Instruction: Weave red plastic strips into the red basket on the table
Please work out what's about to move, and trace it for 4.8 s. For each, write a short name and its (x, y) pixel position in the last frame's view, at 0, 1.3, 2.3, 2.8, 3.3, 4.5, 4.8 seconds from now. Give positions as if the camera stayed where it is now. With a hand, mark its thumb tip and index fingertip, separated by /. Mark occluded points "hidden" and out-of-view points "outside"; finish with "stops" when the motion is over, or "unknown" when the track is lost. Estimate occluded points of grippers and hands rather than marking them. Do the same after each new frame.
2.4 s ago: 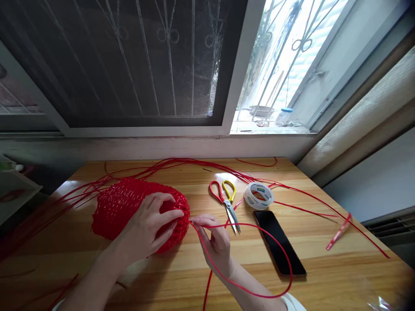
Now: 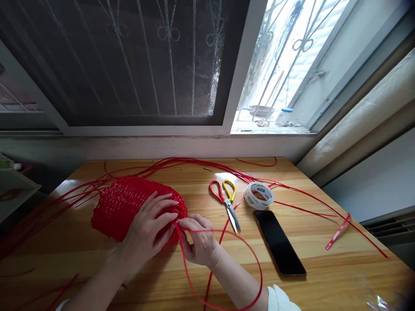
red plastic strip: (258, 294) (163, 287) (165, 287) (186, 289) (154, 282) (189, 206) (190, 210)
left hand: (169, 222)/(179, 218) (169, 225)/(178, 229) (164, 229)/(180, 223) (168, 222)/(179, 220) (165, 227)/(172, 225) (171, 225)/(173, 210) (169, 223)/(176, 209)
right hand: (184, 235)/(175, 223) (182, 225)/(175, 219) (175, 240)/(171, 218) (180, 214)/(184, 217) (182, 210)/(182, 212) (214, 191)/(220, 192) (198, 209)/(197, 208)

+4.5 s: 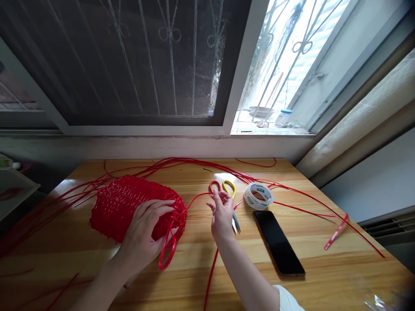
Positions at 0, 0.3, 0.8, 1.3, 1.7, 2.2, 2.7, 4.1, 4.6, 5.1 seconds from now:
red plastic strip: (189, 206) (190, 210) (203, 192) (210, 168) (194, 182) (193, 191) (200, 186) (224, 185) (226, 180) (241, 210)
left hand: (171, 224)/(174, 209) (169, 222)/(177, 208) (170, 223)/(172, 214) (171, 231)/(173, 218) (170, 224)/(166, 231) (177, 218)/(171, 215) (173, 220)/(170, 221) (171, 220)/(183, 205) (169, 230)/(179, 212) (158, 232)/(165, 210)
right hand: (214, 191)/(220, 192) (199, 209)/(197, 207) (198, 191)/(202, 198) (209, 164)/(210, 171) (196, 167)/(194, 175) (196, 184)/(195, 189) (199, 185)/(196, 189) (231, 180)/(239, 179) (229, 180)/(228, 174) (218, 189)/(215, 183)

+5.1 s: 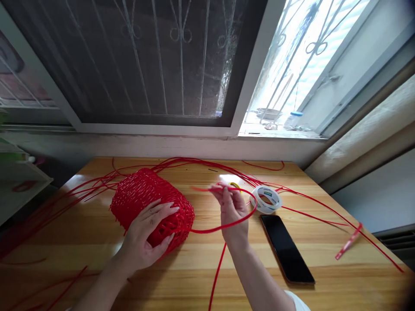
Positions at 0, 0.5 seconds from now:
red plastic strip: (252, 213) (259, 255)
right hand: (228, 191)/(224, 186) (218, 217)/(220, 212)

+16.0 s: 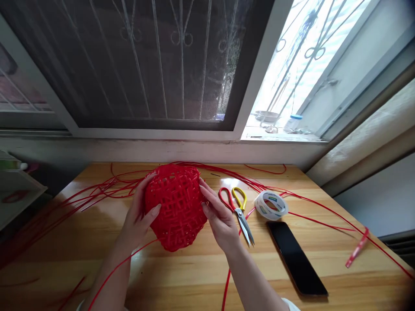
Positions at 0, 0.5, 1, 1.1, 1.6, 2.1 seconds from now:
red woven basket: (175, 206) (175, 206) (174, 202) (174, 197) (174, 196) (175, 193)
red plastic strip: (112, 274) (112, 274) (112, 274) (112, 274) (220, 208) (279, 193)
left hand: (160, 203)/(153, 176) (167, 198)/(160, 180) (165, 194)/(159, 178) (165, 194)/(159, 178) (175, 198)/(169, 180) (183, 205)/(175, 185)
right hand: (204, 206)/(201, 187) (191, 211)/(185, 193) (187, 217)/(192, 189) (175, 233)/(165, 217) (196, 204)/(198, 203) (259, 189)/(262, 191)

